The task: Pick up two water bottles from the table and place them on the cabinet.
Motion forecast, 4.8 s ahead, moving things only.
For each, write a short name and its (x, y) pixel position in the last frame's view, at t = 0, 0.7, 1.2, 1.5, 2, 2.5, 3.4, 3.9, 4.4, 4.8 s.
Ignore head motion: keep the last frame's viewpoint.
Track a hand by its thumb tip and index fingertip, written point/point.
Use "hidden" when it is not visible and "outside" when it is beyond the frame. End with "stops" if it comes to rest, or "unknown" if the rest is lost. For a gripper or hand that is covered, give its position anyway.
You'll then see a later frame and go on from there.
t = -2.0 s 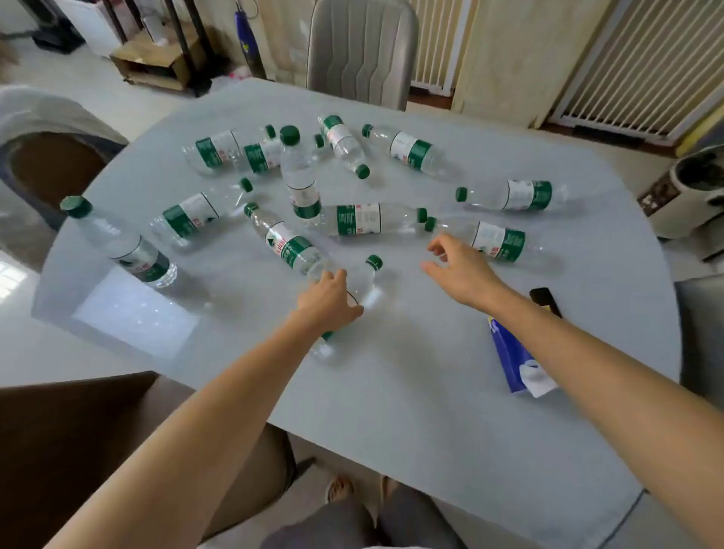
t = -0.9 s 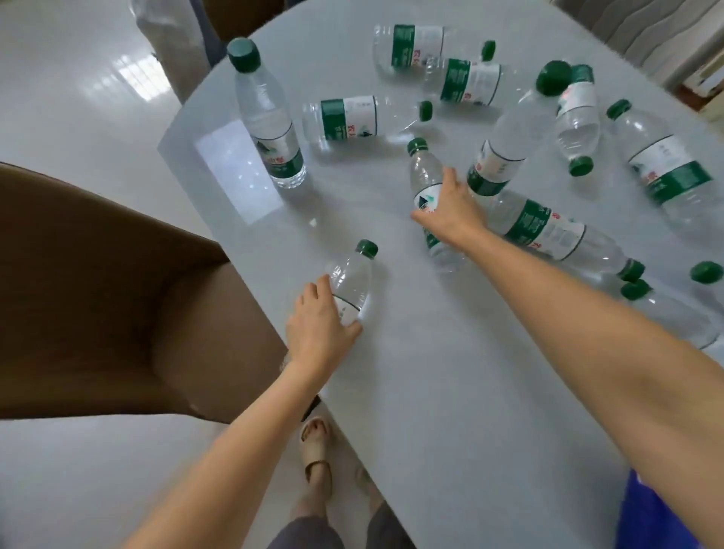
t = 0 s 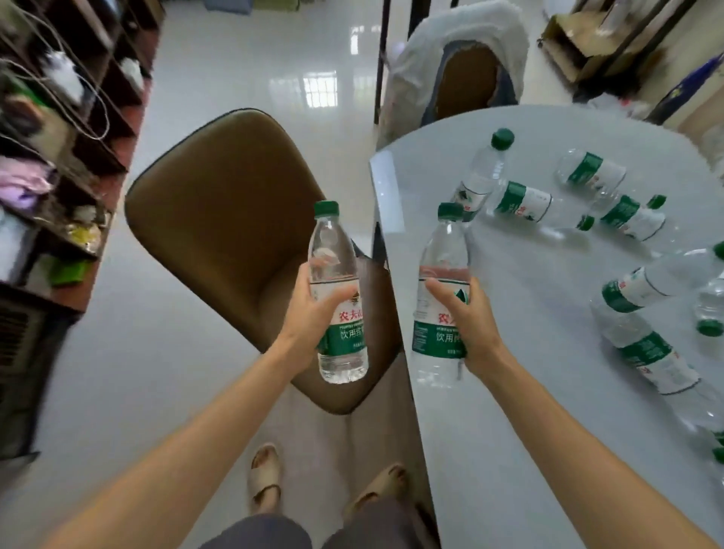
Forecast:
clear water bottle with green cap: (337, 297) outside outside outside outside outside outside outside outside outside
clear water bottle with green cap: (442, 297) outside outside outside outside outside outside outside outside outside
left hand: (356, 289)/(339, 264) outside outside outside outside outside outside outside outside outside
right hand: (425, 285)/(435, 276) outside outside outside outside outside outside outside outside outside

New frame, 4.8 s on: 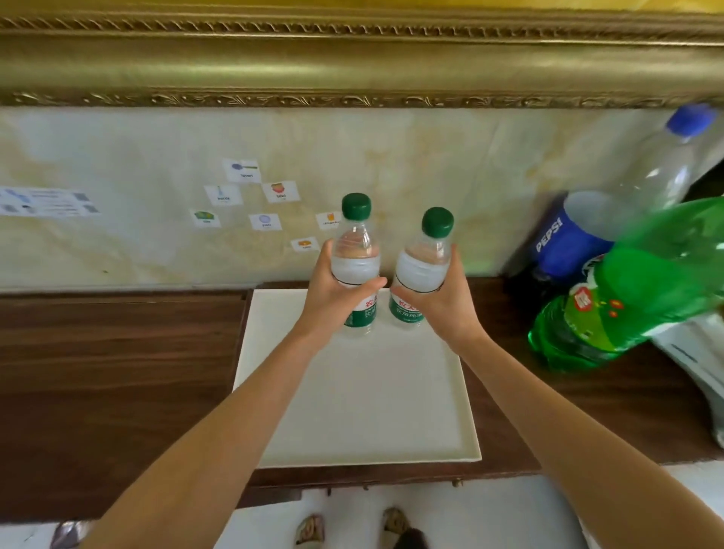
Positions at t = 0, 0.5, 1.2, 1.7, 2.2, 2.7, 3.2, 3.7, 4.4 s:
left hand: (383, 284)/(360, 247) (377, 328)/(363, 278) (373, 315)/(367, 269) (346, 319)/(336, 298) (98, 502)/(101, 479) unknown
right hand: (390, 288)/(423, 249) (397, 324)/(403, 275) (398, 316)/(411, 276) (420, 317)/(428, 291) (209, 448)/(209, 426) unknown

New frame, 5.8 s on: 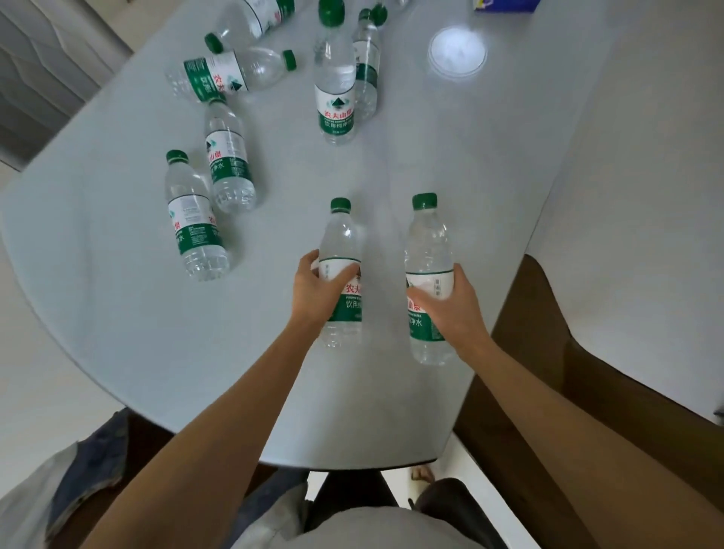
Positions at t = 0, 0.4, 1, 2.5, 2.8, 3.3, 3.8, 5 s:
clear water bottle with green cap: (340, 275) (358, 385) outside hidden hidden hidden hidden hidden
clear water bottle with green cap: (429, 281) (453, 378) outside hidden hidden hidden hidden hidden
left hand: (355, 267)/(326, 253) (382, 388)/(365, 373) outside unknown
right hand: (406, 290)/(426, 272) (424, 380)/(431, 358) outside unknown

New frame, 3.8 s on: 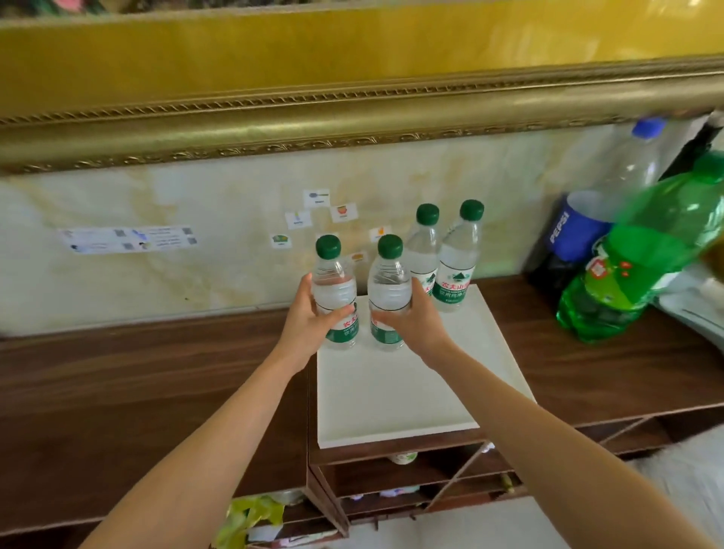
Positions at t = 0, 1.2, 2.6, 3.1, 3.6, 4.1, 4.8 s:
clear water bottle with green cap: (335, 294) (353, 284) (355, 279) (355, 279) hidden hidden hidden
clear water bottle with green cap: (389, 294) (380, 267) (378, 262) hidden hidden hidden hidden
left hand: (352, 312)/(333, 279) (344, 316)/(332, 278) (319, 318)/(309, 299) outside unknown
right hand: (370, 312)/(389, 280) (374, 310)/(392, 313) (366, 325)/(374, 320) (72, 525)/(66, 496) unknown

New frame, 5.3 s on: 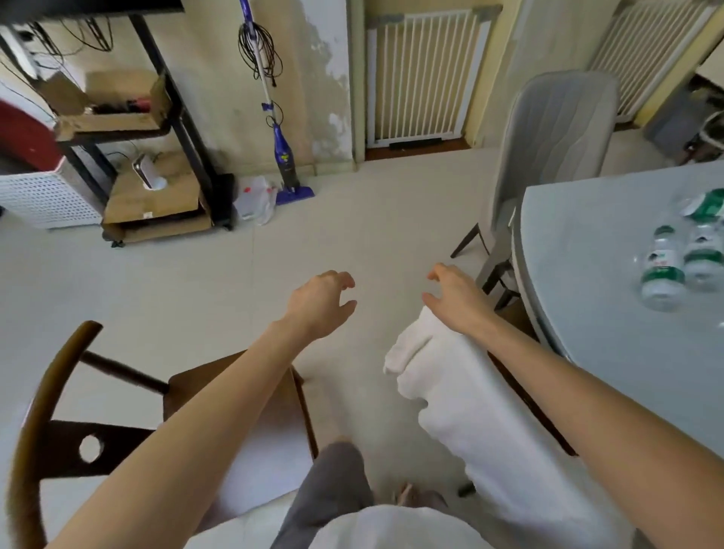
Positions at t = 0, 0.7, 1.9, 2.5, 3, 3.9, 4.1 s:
clear water bottle with green cap: (704, 256) (704, 256) (707, 250) (682, 258) (636, 234) (616, 250) (564, 272)
clear water bottle with green cap: (663, 268) (663, 268) (658, 266) (598, 272) (591, 284) (568, 257) (505, 260)
left hand: (353, 297)/(352, 281) (449, 152)/(455, 149) (692, 228)/outside (680, 239)/(690, 263) (642, 225)/(682, 237) (628, 228)/(638, 239) (574, 242)/(584, 259)
right hand: (424, 291)/(429, 275) (487, 169)/(496, 172) (634, 265)/(675, 278) (590, 279)/(622, 285) (575, 278)/(608, 298) (603, 250)/(586, 277) (532, 252)/(518, 277)

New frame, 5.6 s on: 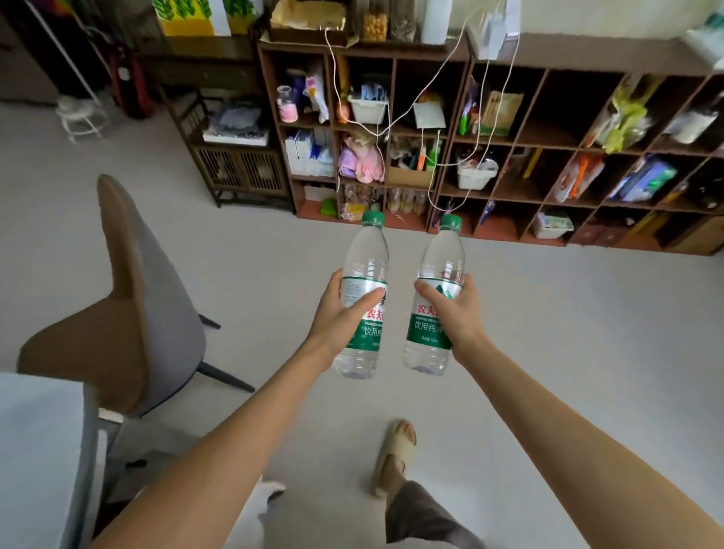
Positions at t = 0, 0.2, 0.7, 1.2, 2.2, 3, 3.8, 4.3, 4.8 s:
clear water bottle with green cap: (362, 297) (420, 207) (561, 83) outside outside outside outside outside outside
clear water bottle with green cap: (436, 297) (482, 214) (616, 107) outside outside outside outside stops
left hand: (381, 287)/(366, 269) (437, 199)/(425, 187) (578, 75)/(568, 72) outside outside outside outside outside outside
right hand: (416, 283)/(438, 277) (466, 200)/(485, 198) (604, 93)/(626, 98) outside outside outside outside stops

